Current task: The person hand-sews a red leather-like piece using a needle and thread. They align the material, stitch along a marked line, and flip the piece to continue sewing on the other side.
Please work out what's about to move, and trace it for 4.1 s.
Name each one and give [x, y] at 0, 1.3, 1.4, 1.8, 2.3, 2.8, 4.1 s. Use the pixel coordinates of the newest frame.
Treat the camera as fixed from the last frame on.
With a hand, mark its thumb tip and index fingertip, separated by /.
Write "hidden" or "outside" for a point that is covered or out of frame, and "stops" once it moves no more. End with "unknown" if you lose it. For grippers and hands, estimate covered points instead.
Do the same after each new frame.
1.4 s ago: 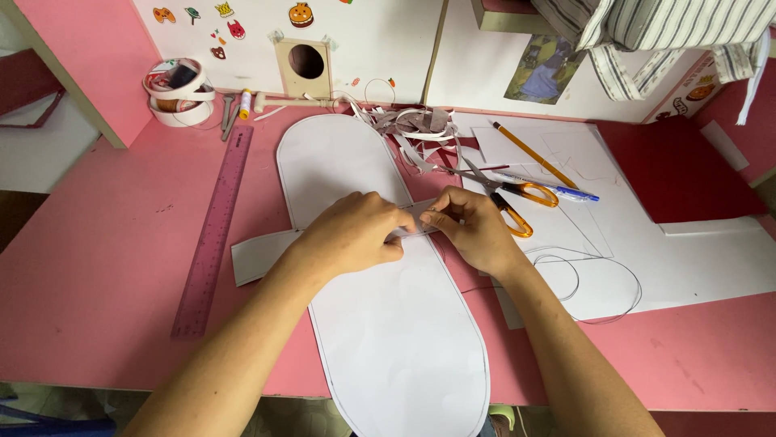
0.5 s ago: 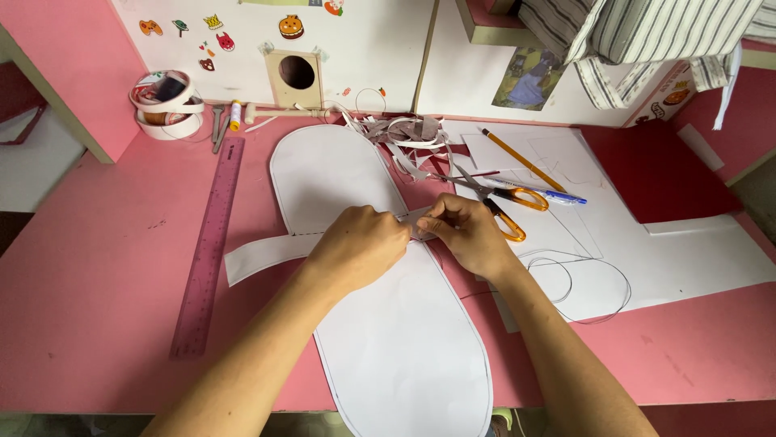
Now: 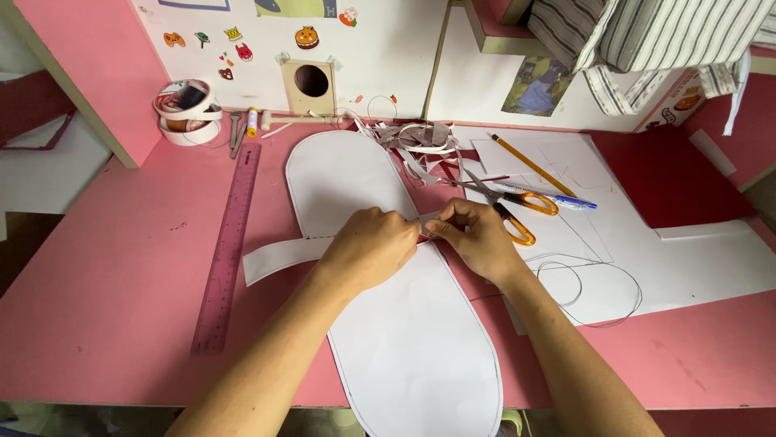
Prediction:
left hand: [399, 237]/[399, 244] [413, 247]/[402, 252] [412, 247]/[404, 253] [406, 244]/[396, 254] [404, 245]/[393, 254] [407, 246]/[401, 253] [410, 249]/[405, 253]

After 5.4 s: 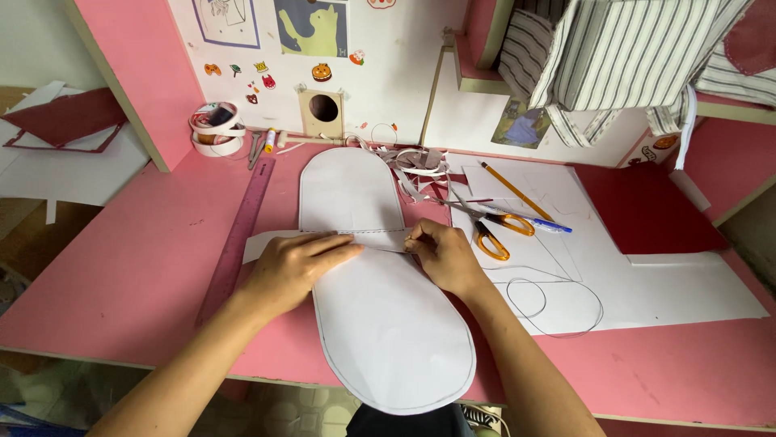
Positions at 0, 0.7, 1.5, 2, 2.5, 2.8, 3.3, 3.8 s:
red and white U-shaped leather panel: [390, 325] [373, 335] [361, 184] [326, 151] [307, 142] [305, 145] stops
leather panel with stitched-on strip: [349, 203] [352, 201] [390, 246] [367, 240] stops
sewing needle with black thread: [406, 249] [408, 247] [424, 224] [450, 208] [409, 223] [405, 225] stops
left hand: [335, 253]/[355, 252] [332, 258]/[355, 262] [324, 239]/[327, 233] [326, 217]/[327, 213] [324, 208]/[319, 188] stops
right hand: [408, 242]/[410, 242] [409, 243]/[411, 239] [426, 218]/[430, 221] [461, 205]/[464, 200] [415, 225]/[402, 227] [409, 231]/[397, 234] stops

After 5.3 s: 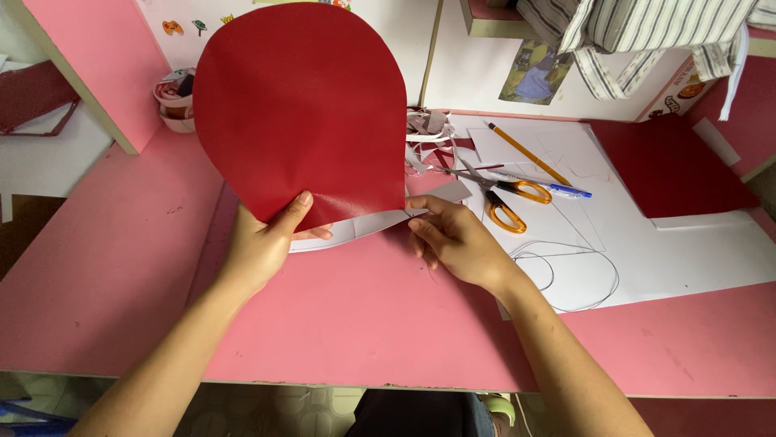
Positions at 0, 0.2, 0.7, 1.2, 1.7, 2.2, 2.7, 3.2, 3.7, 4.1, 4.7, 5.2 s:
red and white U-shaped leather panel: [306, 118] [307, 120] [332, 156] [376, 258] [403, 303] [391, 298] [394, 303] [392, 304] [394, 305] [397, 306] [396, 308] [403, 313]
leather panel with stitched-on strip: [361, 226] [360, 226] [360, 231] [346, 171] [352, 178] [353, 152] stops
sewing needle with black thread: [410, 218] [410, 219] [411, 219] [416, 207] [421, 195] [426, 182] [420, 189] [419, 193] [421, 194] [422, 196] [419, 193] [409, 197]
left hand: [319, 193]/[313, 178] [321, 193]/[315, 177] [329, 202]/[328, 193] [339, 238]/[352, 215] [337, 264]/[374, 237] [387, 180]/[399, 168] [411, 189]/[415, 193] [414, 195]/[417, 196] [412, 199]/[415, 200] [412, 201]/[413, 202] [408, 194]/[412, 191] [401, 212]/[405, 185]
right hand: [418, 226]/[398, 210] [418, 226]/[399, 212] [420, 228]/[403, 223] [422, 219]/[403, 216] [428, 204]/[418, 198] [432, 199]/[422, 193] [429, 198]/[421, 196] [430, 201]/[423, 200] [430, 202]/[426, 202] [431, 203]/[426, 202] [428, 210]/[425, 202] [426, 209]/[415, 187]

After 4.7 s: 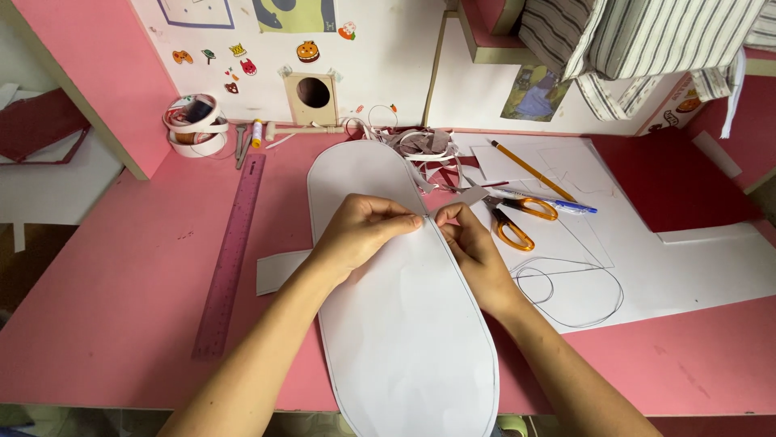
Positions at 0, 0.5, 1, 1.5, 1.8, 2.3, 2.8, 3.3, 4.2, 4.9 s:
red and white U-shaped leather panel: [409, 334] [416, 339] [420, 342] [478, 336] [457, 333] [448, 332] [445, 334] [442, 336] [416, 333] [400, 343]
leather panel with stitched-on strip: [360, 183] [358, 183] [360, 193] [364, 181] [372, 187] [376, 186] [374, 187] [372, 186] [357, 191] [362, 187]
left hand: [418, 220]/[421, 217] [412, 238]/[415, 210] [380, 262]/[411, 218] [390, 214]/[405, 205] [399, 224]/[408, 220] [416, 224]/[423, 215] [411, 223]/[417, 220] [412, 224]/[418, 221] [406, 218]/[412, 217] [413, 219]/[420, 222]
right hand: [437, 234]/[434, 226] [436, 234]/[424, 213] [428, 237]/[419, 231] [428, 243]/[423, 227] [431, 238]/[420, 213] [435, 229]/[426, 210] [430, 235]/[420, 212] [428, 238]/[417, 214] [432, 245]/[446, 219] [452, 226]/[453, 205]

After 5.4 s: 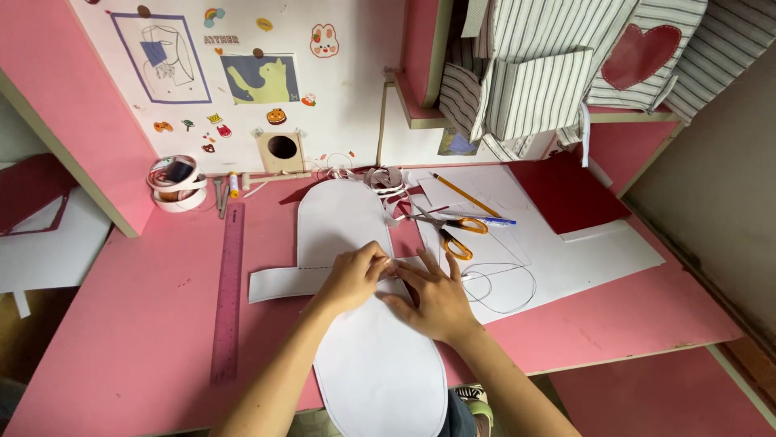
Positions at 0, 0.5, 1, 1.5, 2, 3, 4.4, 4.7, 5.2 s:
red and white U-shaped leather panel: [380, 364] [375, 370] [379, 377] [380, 374] [383, 376] [393, 375] [381, 341] stops
leather panel with stitched-on strip: [339, 231] [354, 240] [345, 240] [350, 244] [351, 242] [346, 238] [340, 223] stops
sewing needle with black thread: [390, 262] [340, 227] [387, 278] [185, 237] [390, 277] [190, 234] [342, 237] [359, 233] [384, 214]
left hand: [384, 262]/[383, 267] [340, 221]/[342, 224] [393, 290]/[387, 284] [178, 235]/[178, 236] [391, 273]/[380, 292] [165, 242]/[167, 251] [344, 260]/[335, 216] [354, 236]/[368, 213] [361, 236]/[367, 228]
right hand: [384, 300]/[395, 271] [384, 302]/[395, 273] [388, 305]/[395, 275] [388, 306]/[397, 277] [393, 304]/[397, 274] [386, 306]/[393, 273] [349, 237]/[344, 226] [367, 235]/[360, 240] [392, 212]/[386, 219]

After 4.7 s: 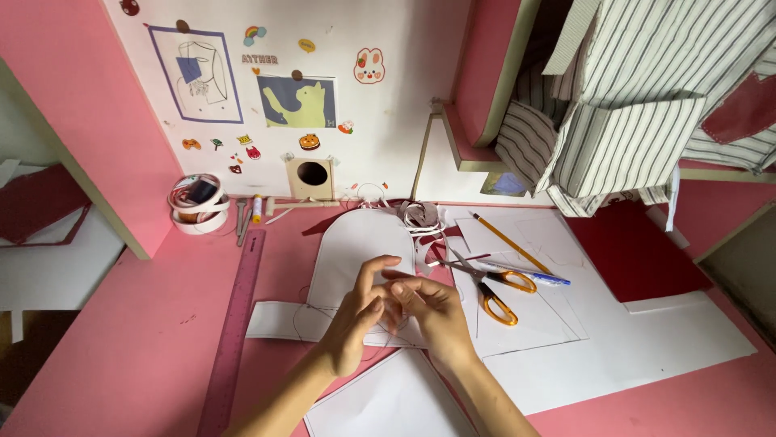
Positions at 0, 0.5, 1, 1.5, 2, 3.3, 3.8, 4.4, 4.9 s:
leather panel with stitched-on strip: [355, 255] [355, 255] [355, 255] [355, 255] [355, 255] [355, 255] [357, 287] stops
sewing needle with black thread: [388, 289] [418, 264] [452, 248] [468, 260] [445, 251] [421, 266] [427, 259] [431, 263] [413, 273]
left hand: [382, 301]/[400, 266] [389, 288]/[397, 280] [400, 290]/[413, 278] [367, 315]/[368, 285] [364, 330]/[364, 332] [338, 249]/[331, 222] [393, 362]/[404, 319] [385, 365]/[397, 328] [385, 388]/[379, 295]
right hand: [396, 289]/[388, 293] [428, 263]/[420, 270] [461, 247]/[450, 242] [474, 267]/[476, 244] [439, 271]/[432, 262] [428, 280]/[422, 267] [431, 264]/[429, 251] [429, 263]/[425, 268] [410, 275]/[410, 285]

